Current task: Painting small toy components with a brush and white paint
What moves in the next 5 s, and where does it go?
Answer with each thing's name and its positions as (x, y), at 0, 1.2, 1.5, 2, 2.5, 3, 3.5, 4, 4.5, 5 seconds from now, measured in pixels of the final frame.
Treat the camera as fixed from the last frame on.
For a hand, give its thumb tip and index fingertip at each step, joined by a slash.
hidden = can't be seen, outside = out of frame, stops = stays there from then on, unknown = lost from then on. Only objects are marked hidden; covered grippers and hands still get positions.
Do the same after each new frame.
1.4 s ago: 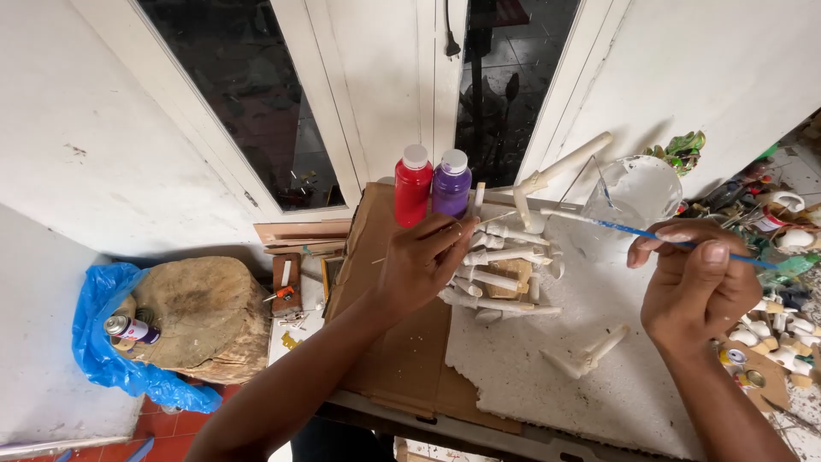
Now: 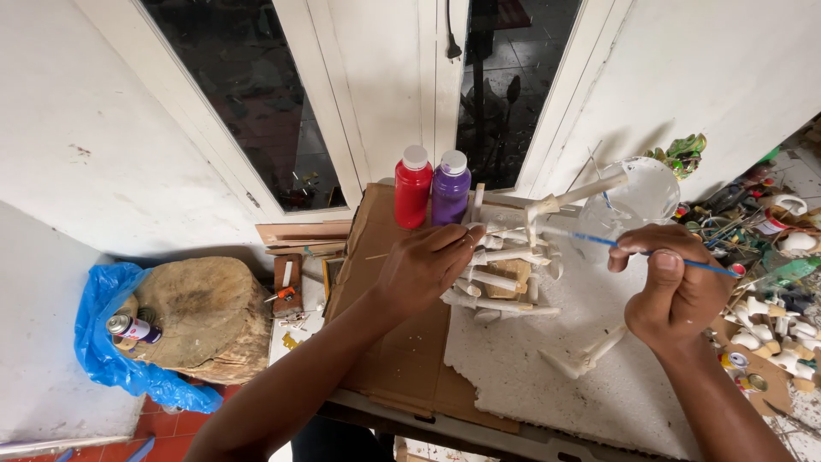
blue-handled paintbrush: (635, 250) (634, 258) (628, 271) (615, 255) (634, 254) (657, 237) (635, 230) (634, 250) (615, 261) (615, 260)
white toy leg on a thin skewer: (558, 201) (556, 195) (555, 194) (552, 190) (556, 191) (554, 186) (551, 183) (556, 195) (559, 197) (551, 186)
right hand: (668, 248)/(628, 246) (664, 263)/(628, 252) (652, 279)/(619, 263) (632, 268)/(604, 246) (655, 257)/(620, 248) (690, 239)/(655, 238) (664, 234)/(627, 229) (660, 253)/(626, 244) (634, 271)/(598, 253) (638, 270)/(604, 252)

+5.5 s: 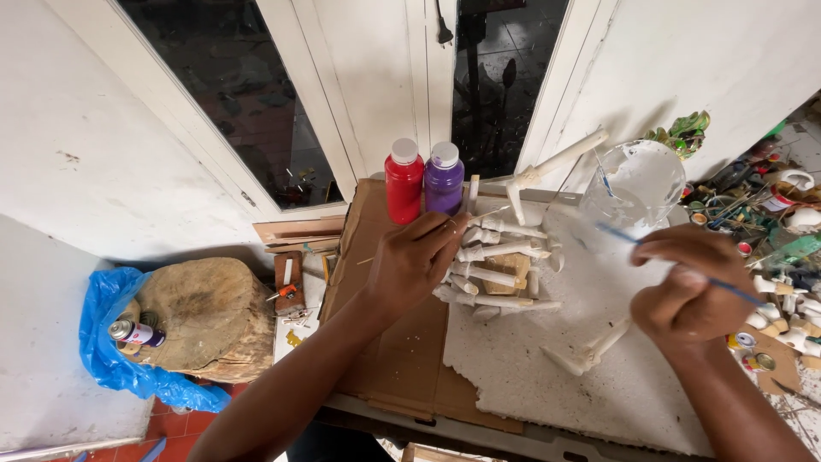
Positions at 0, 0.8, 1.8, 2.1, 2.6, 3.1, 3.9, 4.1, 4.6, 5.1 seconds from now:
blue-handled paintbrush: (661, 254) (682, 188) (624, 261) (609, 248) (618, 252) (612, 250) (624, 262) (617, 269) (609, 270) (606, 262)
white toy leg on a thin skewer: (540, 172) (543, 182) (554, 208) (550, 217) (551, 220) (552, 220) (553, 213) stops
right hand: (695, 266)/(646, 248) (704, 183)/(687, 184) (645, 268)/(612, 253) (635, 267)/(606, 247) (646, 265)/(611, 243) (640, 262)/(609, 243) (642, 274)/(607, 251) (637, 276)/(603, 261) (627, 279)/(595, 265) (621, 276)/(593, 257)

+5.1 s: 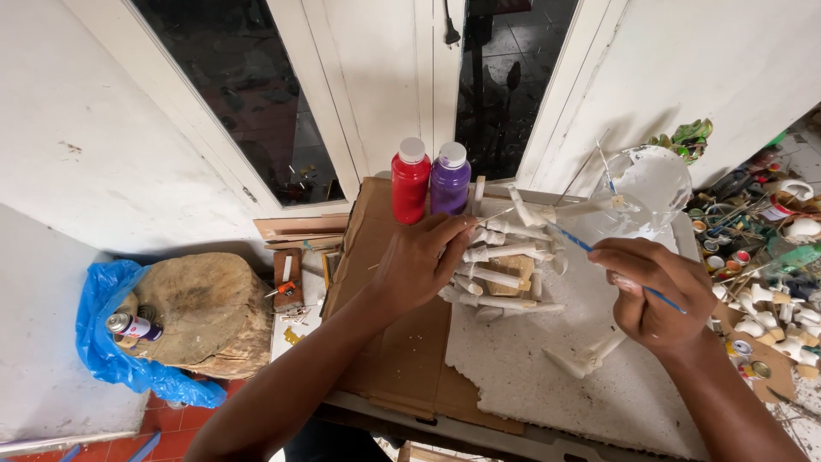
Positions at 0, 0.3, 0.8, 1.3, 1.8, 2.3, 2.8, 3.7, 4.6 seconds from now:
blue-handled paintbrush: (612, 263) (610, 265) (610, 266) (614, 265) (616, 262) (620, 270) (728, 201) (631, 265) (662, 285)
white toy leg on a thin skewer: (557, 213) (556, 211) (557, 211) (556, 207) (555, 205) (555, 205) (551, 190) (565, 197) (568, 231)
right hand: (627, 278)/(598, 258) (631, 279)/(596, 260) (632, 281)/(597, 260) (640, 279)/(601, 262) (636, 279)/(605, 258) (640, 278)/(608, 266) (767, 203)/(712, 236) (654, 281)/(621, 257) (683, 295)/(662, 276)

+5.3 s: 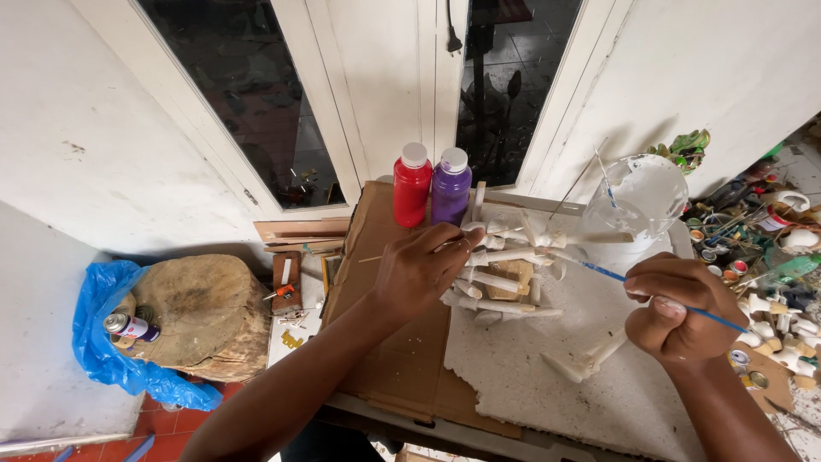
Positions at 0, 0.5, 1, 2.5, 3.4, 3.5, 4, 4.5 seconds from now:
blue-handled paintbrush: (647, 289) (644, 281) (633, 266) (632, 255) (638, 263) (632, 265) (632, 266) (627, 280)
white toy leg on a thin skewer: (568, 239) (567, 240) (563, 240) (556, 233) (554, 223) stops
right hand: (672, 293)/(636, 279) (671, 286)/(638, 276) (656, 277)/(623, 259) (657, 257)/(623, 248) (664, 262)/(628, 253) (656, 267)/(619, 257) (656, 265)/(623, 260) (643, 293)/(613, 274)

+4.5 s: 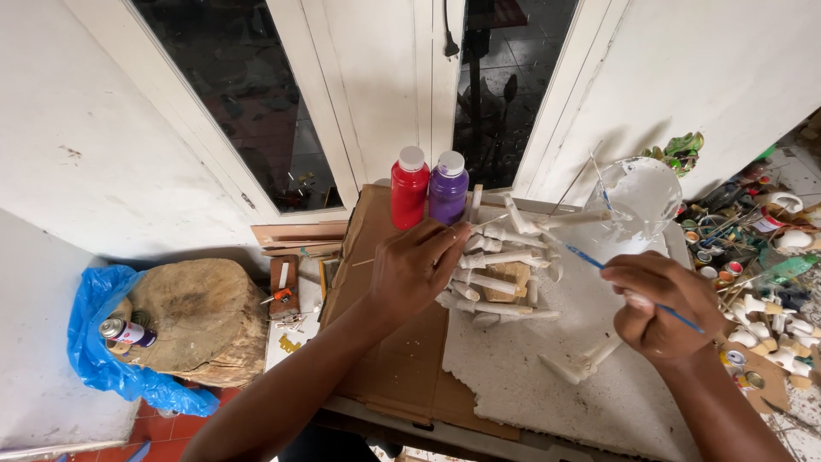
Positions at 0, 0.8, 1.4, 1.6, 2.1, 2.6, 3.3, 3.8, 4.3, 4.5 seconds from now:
blue-handled paintbrush: (622, 280) (616, 283) (641, 279) (634, 273) (646, 261) (621, 273) (629, 272) (661, 264) (665, 210) (671, 208)
white toy leg on a thin skewer: (550, 222) (547, 215) (549, 213) (546, 202) (554, 201) (553, 200) (557, 203) (554, 199) stops
right hand: (638, 293)/(608, 274) (630, 296)/(605, 276) (668, 296)/(633, 272) (655, 289)/(628, 267) (673, 277)/(636, 256) (639, 285)/(612, 269) (646, 285)/(617, 264) (681, 271)/(647, 256) (677, 199)/(672, 205) (687, 197)/(681, 205)

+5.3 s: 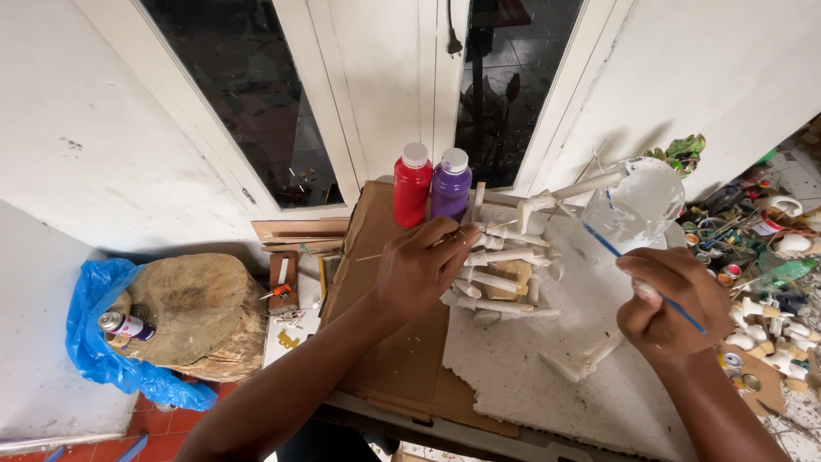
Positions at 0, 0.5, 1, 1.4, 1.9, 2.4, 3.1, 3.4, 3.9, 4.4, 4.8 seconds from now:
blue-handled paintbrush: (632, 268) (612, 267) (631, 270) (629, 266) (598, 266) (608, 255) (605, 255) (610, 254) (592, 262) (596, 254) (578, 261)
white toy leg on a thin skewer: (555, 198) (558, 199) (557, 198) (552, 191) (547, 185) (545, 181) (541, 181) (538, 179) (533, 174) stops
right hand: (650, 286)/(629, 261) (630, 288)/(610, 263) (650, 287)/(625, 265) (650, 284)/(627, 262) (617, 294)/(590, 264) (626, 280)/(604, 253) (624, 281)/(605, 255) (633, 281)/(611, 253) (616, 294)/(589, 262) (621, 282)/(597, 256) (603, 278)/(573, 261)

